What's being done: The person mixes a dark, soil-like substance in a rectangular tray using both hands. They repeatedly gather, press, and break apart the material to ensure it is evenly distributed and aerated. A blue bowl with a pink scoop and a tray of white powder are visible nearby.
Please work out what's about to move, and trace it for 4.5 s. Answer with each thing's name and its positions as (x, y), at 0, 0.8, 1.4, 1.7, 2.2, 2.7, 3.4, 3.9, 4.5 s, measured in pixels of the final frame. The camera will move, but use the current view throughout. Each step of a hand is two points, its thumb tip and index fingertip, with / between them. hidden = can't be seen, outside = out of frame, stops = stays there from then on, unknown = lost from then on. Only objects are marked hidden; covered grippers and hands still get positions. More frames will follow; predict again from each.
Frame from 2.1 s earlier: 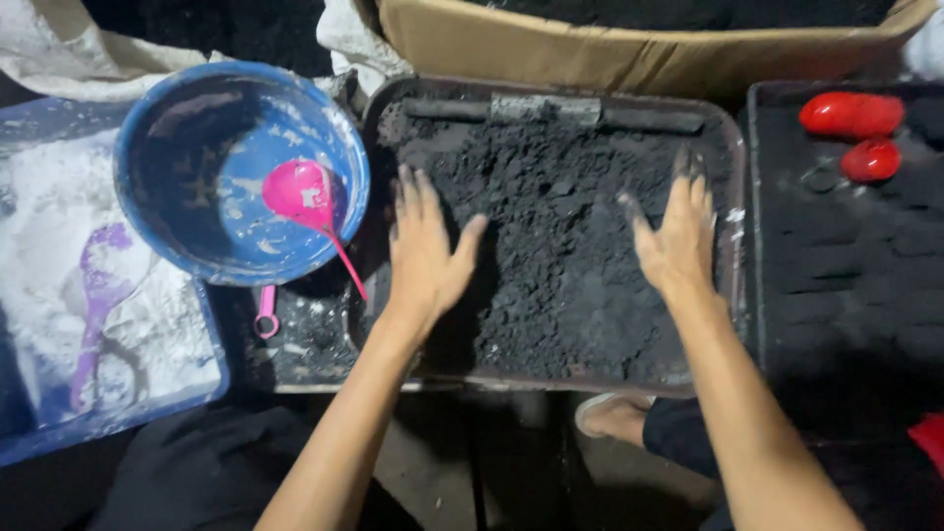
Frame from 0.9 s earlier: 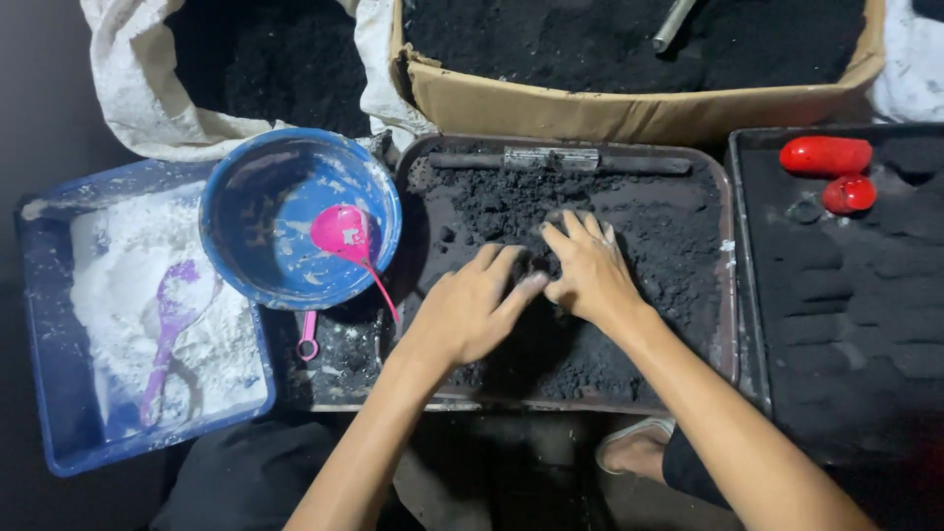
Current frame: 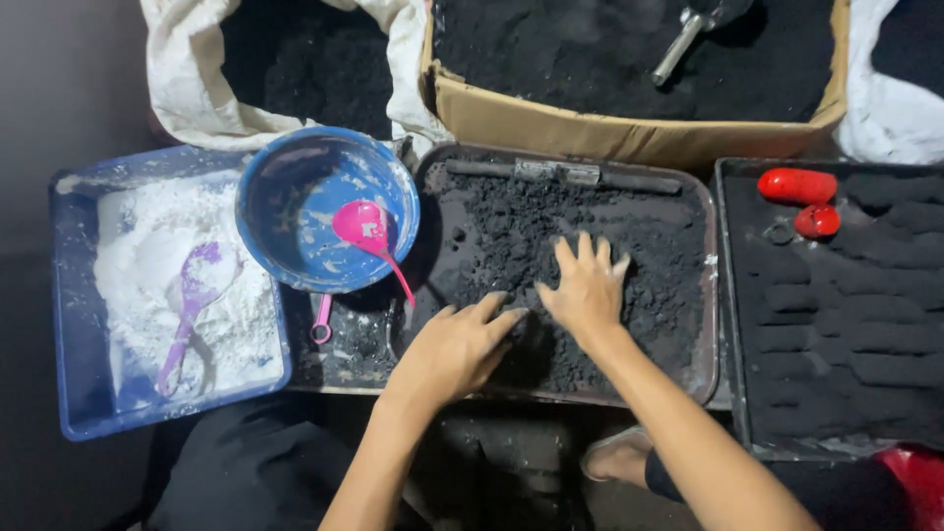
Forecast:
dark crumbly soil-like mixture: (543, 280) (556, 273) (558, 271) (557, 274) (560, 277) (555, 272) (549, 273) (552, 273) (568, 291)
left hand: (502, 350)/(515, 317) (536, 290)/(543, 256) (538, 278)/(525, 246) (519, 287)/(510, 300) (537, 303)/(501, 247) (531, 314)/(515, 257) (513, 290)/(504, 251) (497, 276)/(491, 241) (520, 312)/(507, 274)
right hand: (543, 289)/(560, 243) (579, 216)/(590, 215) (587, 296)/(587, 261) (585, 301)/(625, 258) (590, 391)/(630, 316) (566, 358)/(591, 287) (582, 301)/(597, 275) (613, 263)/(630, 239) (629, 313)/(628, 284)

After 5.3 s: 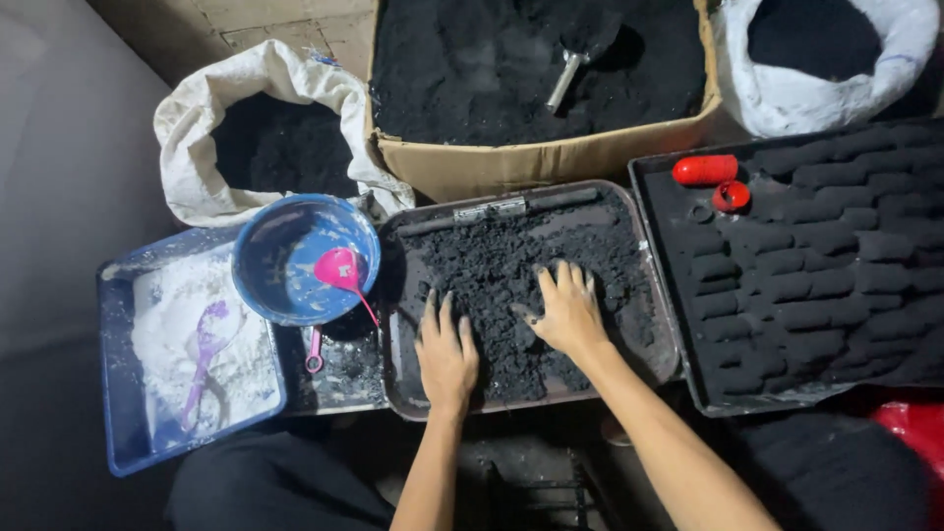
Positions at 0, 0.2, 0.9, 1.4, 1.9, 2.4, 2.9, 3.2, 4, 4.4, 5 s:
right hand: (526, 316)/(542, 270) (527, 302)/(539, 269) (522, 282)/(529, 256) (508, 328)/(516, 278) (505, 284)/(512, 259) (512, 317)/(529, 263) (510, 318)/(531, 261) (503, 327)/(527, 257) (499, 344)/(518, 258) (492, 323)/(516, 260) (514, 348)/(518, 265)

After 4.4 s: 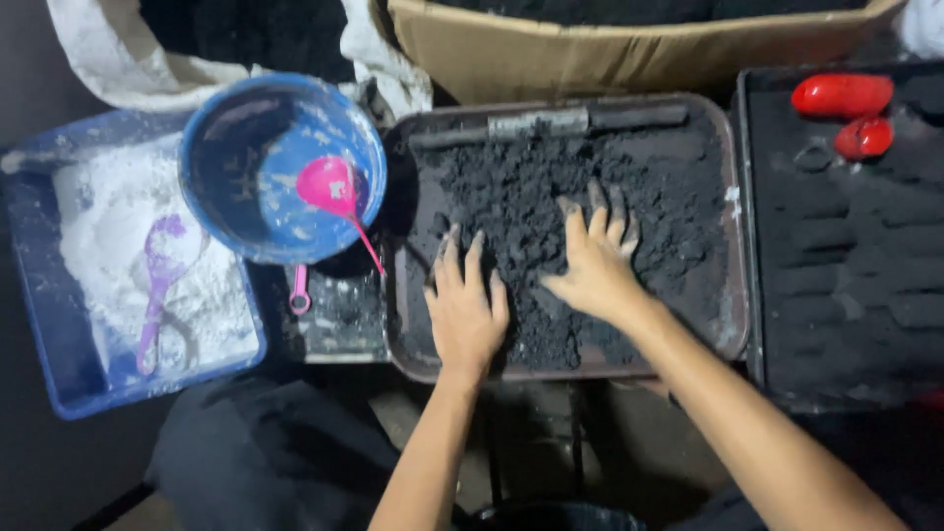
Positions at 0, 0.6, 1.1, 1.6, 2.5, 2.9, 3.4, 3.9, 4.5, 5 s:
left hand: (494, 269)/(480, 230) (494, 272)/(480, 233) (493, 273)/(479, 234) (529, 371)/(483, 250) (536, 344)/(485, 247) (541, 335)/(489, 248) (541, 338)/(492, 253) (484, 350)/(498, 322) (490, 336)/(511, 308) (511, 289)/(471, 197)
right hand: (533, 280)/(572, 199) (558, 315)/(572, 206) (546, 302)/(563, 199) (556, 289)/(570, 219) (542, 283)/(562, 203) (543, 277)/(568, 203) (549, 282)/(568, 212) (607, 294)/(659, 204) (521, 228)/(523, 186) (546, 201)/(563, 180)

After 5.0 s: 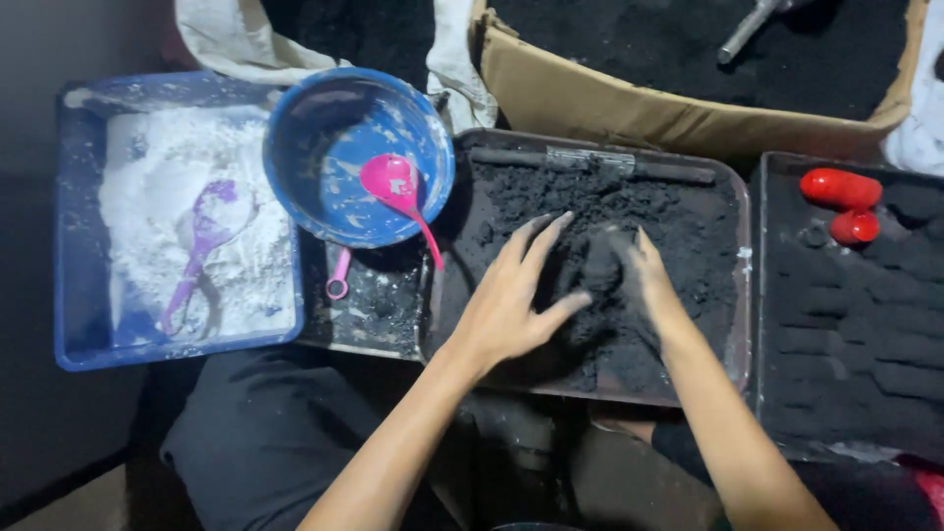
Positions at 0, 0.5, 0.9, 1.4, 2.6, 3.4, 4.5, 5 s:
left hand: (589, 302)/(568, 213) (574, 237)/(542, 236) (561, 250)/(555, 291) (599, 260)/(590, 244) (594, 270)/(594, 241) (590, 282)/(595, 246) (580, 278)/(568, 280) (573, 253)/(526, 194)
right hand: (603, 234)/(612, 219) (601, 284)/(604, 250) (577, 303)/(582, 248) (602, 295)/(632, 242) (613, 256)/(605, 273) (605, 265)/(595, 275) (600, 292)/(600, 268) (645, 254)/(682, 239)

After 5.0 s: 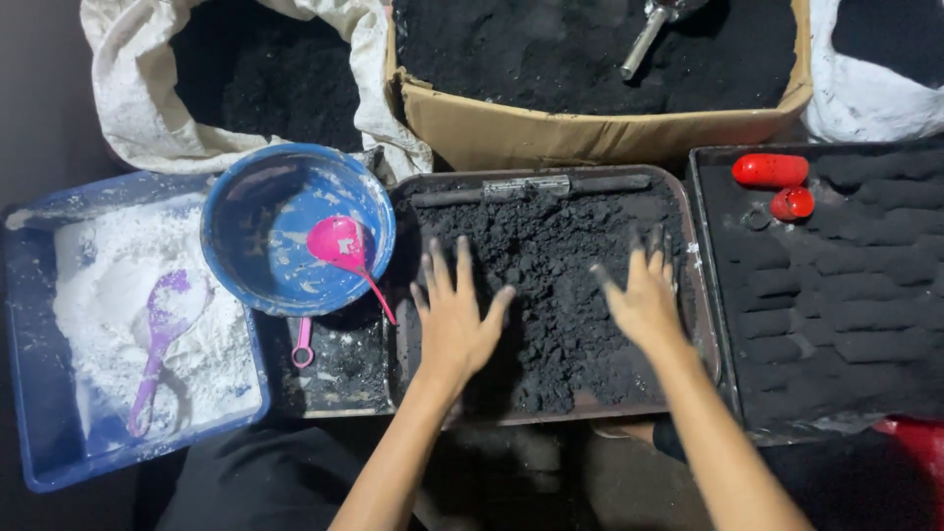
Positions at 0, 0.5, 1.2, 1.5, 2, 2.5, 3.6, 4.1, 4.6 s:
dark crumbly soil-like mixture: (549, 295) (545, 278) (525, 277) (531, 277) (549, 285) (550, 283) (555, 283) (540, 281) (547, 281)
left hand: (512, 287)/(460, 237) (530, 294)/(502, 252) (537, 294)/(503, 252) (538, 279)/(503, 237) (573, 313)/(553, 241) (537, 285)/(518, 283) (542, 242)/(528, 242) (509, 259)/(518, 247) (517, 265)/(520, 250)
right hand: (587, 271)/(623, 249) (522, 337)/(544, 249) (522, 295)/(536, 265) (521, 289)/(537, 249) (608, 277)/(563, 269) (591, 286)/(570, 277) (580, 278)/(567, 265) (568, 265)/(555, 266) (551, 301)/(571, 255)

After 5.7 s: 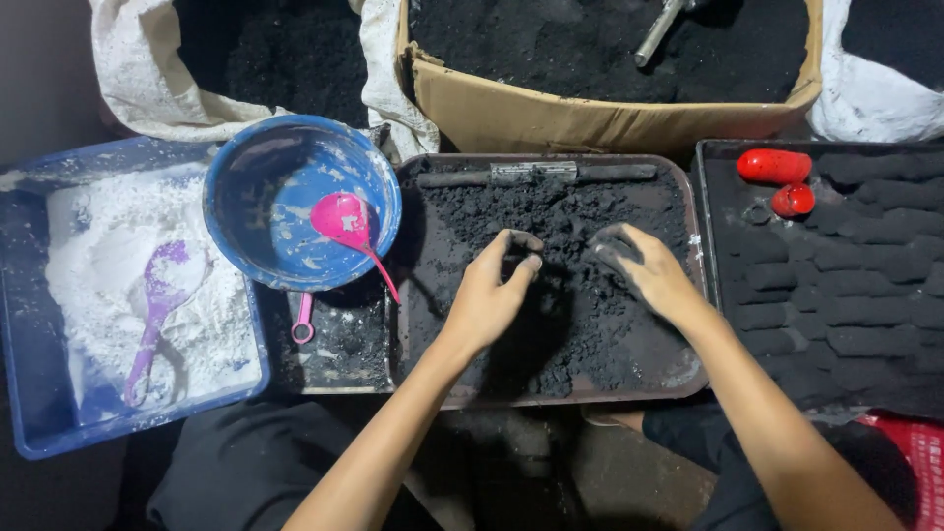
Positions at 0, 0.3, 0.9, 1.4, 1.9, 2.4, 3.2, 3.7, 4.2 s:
dark crumbly soil-like mixture: (561, 273) (558, 272) (561, 276) (564, 272) (557, 271) (544, 274) stops
long dark rod: (537, 174) (537, 174) (537, 174) (537, 174) (537, 174) (537, 174) (534, 182) (545, 244) (566, 299)
short silver metal tube: (533, 173) (533, 173) (533, 173) (533, 173) (533, 173) (533, 173) (535, 182) (549, 245) (495, 242)
left hand: (533, 258)/(537, 247) (535, 261)/(537, 249) (552, 279)/(551, 259) (547, 273)/(543, 245) (546, 275)/(547, 252) (541, 283)/(541, 254) (530, 281)/(531, 246) (549, 242)/(509, 227) (484, 219)/(489, 214)
right hand: (603, 260)/(607, 226) (594, 264)/(593, 241) (573, 248)/(571, 233) (582, 263)/(586, 246) (574, 269)/(568, 270) (553, 230)/(533, 204) (593, 205)/(586, 166) (604, 306)/(594, 261) (605, 352)/(594, 321)

